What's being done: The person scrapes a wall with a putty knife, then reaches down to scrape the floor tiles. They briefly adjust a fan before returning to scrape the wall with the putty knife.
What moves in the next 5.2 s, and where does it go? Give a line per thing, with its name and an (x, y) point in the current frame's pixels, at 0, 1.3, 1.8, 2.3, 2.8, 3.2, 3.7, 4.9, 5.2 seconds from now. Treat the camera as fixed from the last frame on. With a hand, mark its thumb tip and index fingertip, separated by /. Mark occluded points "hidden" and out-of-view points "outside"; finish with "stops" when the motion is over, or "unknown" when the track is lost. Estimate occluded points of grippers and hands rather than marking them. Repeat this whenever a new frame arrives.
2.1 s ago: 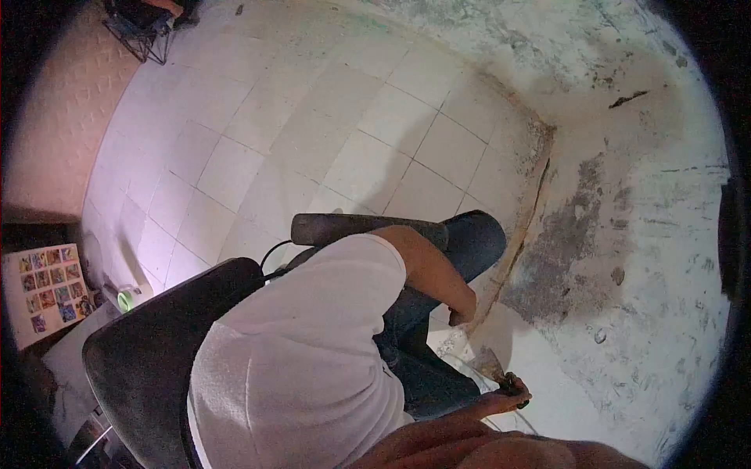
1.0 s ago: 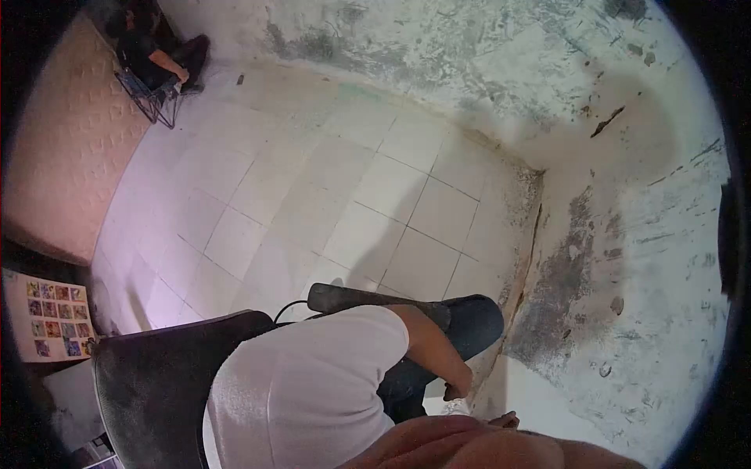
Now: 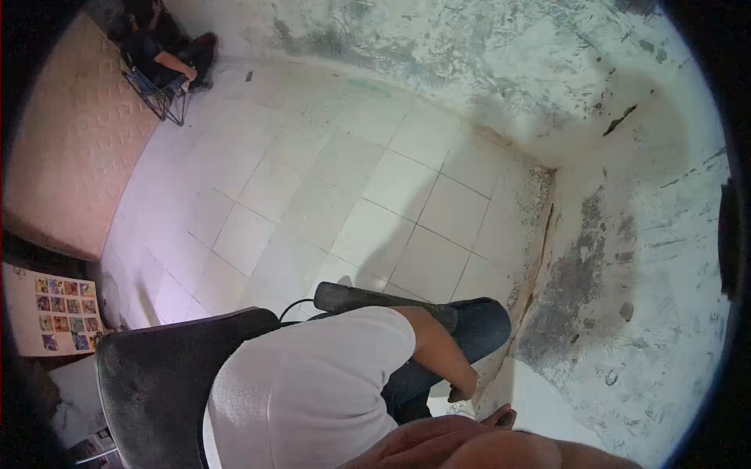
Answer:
putty knife with black handle: (496, 413) (495, 414) (494, 413) (493, 416) (521, 461) outside hidden hidden hidden
left hand: (446, 392)/(448, 387) (446, 394)/(449, 389) (446, 394)/(447, 390) (446, 392)/(446, 389) (443, 393)/(451, 386) (454, 396)/(462, 389) stops
right hand: (510, 405)/(501, 413) (511, 407)/(504, 414) (511, 408)/(502, 415) (510, 410)/(500, 417) (532, 467)/(523, 463) outside unknown

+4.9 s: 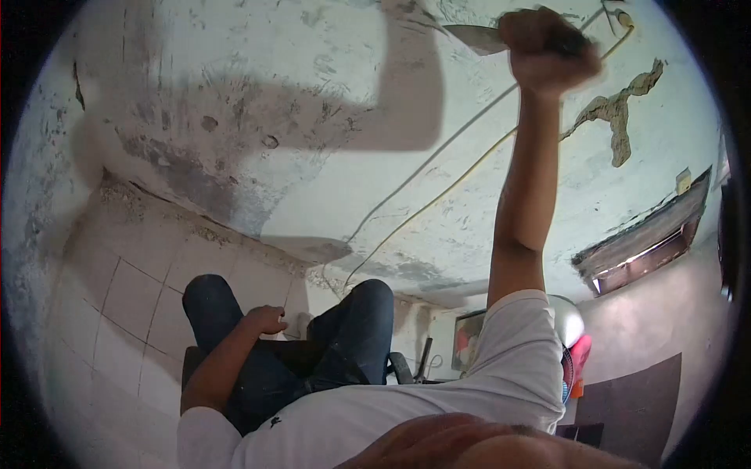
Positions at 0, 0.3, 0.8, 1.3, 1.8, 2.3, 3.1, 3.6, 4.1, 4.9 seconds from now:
putty knife with black handle: (505, 40) (478, 41) (502, 55) (507, 53) (506, 44) (493, 41) (503, 52) (479, 44) (467, 45) (454, 62)
right hand: (574, 32)/(525, 41) (531, 10)/(502, 34) (533, 20)/(497, 39) (553, 27)/(512, 43) (576, 35)/(528, 45) (569, 26)/(519, 40) (574, 45)/(526, 55) (541, 33)/(502, 47) (527, 21)/(495, 43) (492, 16)/(472, 43)

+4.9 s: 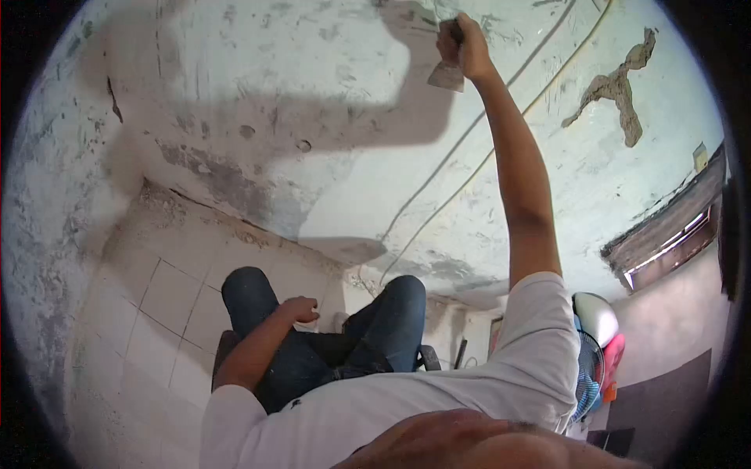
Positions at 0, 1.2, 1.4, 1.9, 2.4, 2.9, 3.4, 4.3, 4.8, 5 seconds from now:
putty knife with black handle: (449, 59) (334, 280) (326, 278) (307, 272) (324, 253) (309, 261) (327, 247) (372, 173) stops
left hand: (317, 316)/(312, 306) (327, 314)/(323, 308) (327, 310)/(323, 304) (321, 300)/(315, 285) (321, 271)/(324, 276) (316, 274)/(320, 278) (320, 252)/(328, 264) (358, 188)/(362, 206) stops
right hand: (474, 13)/(463, 40) (322, 271)/(327, 272) (312, 301)/(317, 299) (311, 268)/(310, 268) (337, 262)/(336, 257) (343, 279)/(344, 277) (347, 222)/(335, 219) (380, 157)/(380, 157) stops

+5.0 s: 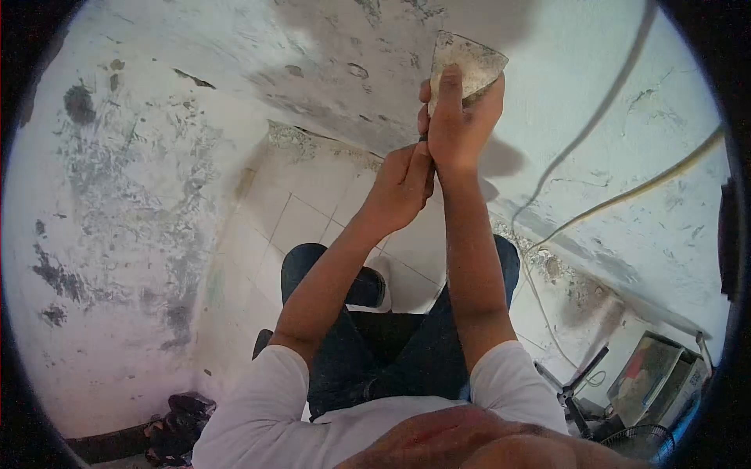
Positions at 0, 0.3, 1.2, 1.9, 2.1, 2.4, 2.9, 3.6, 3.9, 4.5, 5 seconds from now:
putty knife with black handle: (452, 100) (451, 99) (469, 115) (460, 87) (451, 81) (456, 96) (459, 98) (467, 104) (455, 93) (465, 79) (447, 85)
left hand: (426, 141)/(432, 177) (431, 140)/(438, 169) (449, 156)/(457, 189) (439, 137)/(445, 169) (427, 129)/(435, 162) (435, 139)/(443, 172) (435, 145)/(444, 179) (449, 150)/(455, 182) (435, 142)/(447, 175) (446, 127)/(457, 161) (420, 130)/(429, 165)
right hand: (455, 66)/(460, 64) (454, 66)/(462, 64) (471, 79)/(484, 72) (455, 59)/(476, 60) (451, 51)/(467, 55) (456, 64)/(474, 59) (458, 68)/(478, 65) (465, 70)/(484, 67) (456, 63)/(475, 56) (460, 51)/(479, 53) (444, 52)/(462, 50)

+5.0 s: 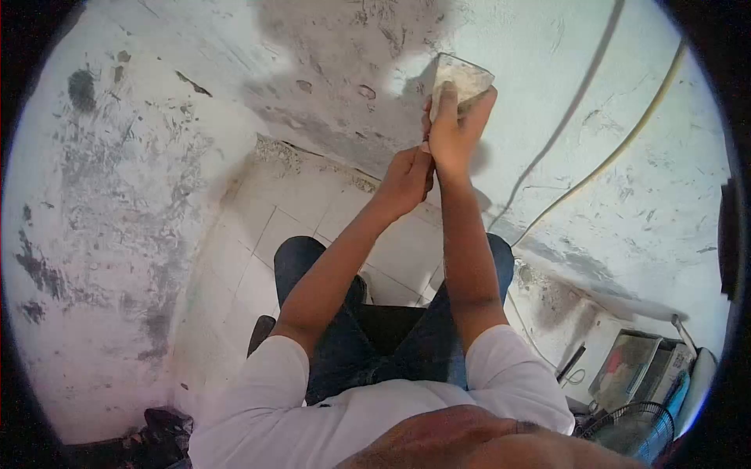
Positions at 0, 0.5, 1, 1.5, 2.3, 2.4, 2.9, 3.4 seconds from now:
putty knife with black handle: (451, 109) (456, 113) (459, 103) (466, 121) (465, 119) (465, 120) (461, 101) (462, 126)
left hand: (428, 142)/(432, 170) (434, 151)/(440, 178) (443, 140)/(443, 172) (446, 156)/(450, 187) (449, 153)/(448, 181) (446, 151)/(448, 182) (438, 136)/(439, 163) (443, 157)/(448, 185)
right hand: (452, 85)/(464, 84) (457, 92)/(469, 93) (459, 85)/(470, 84) (467, 101)/(477, 100) (465, 98)/(476, 95) (465, 97)/(477, 94) (462, 79)/(474, 79) (462, 104)/(473, 104)

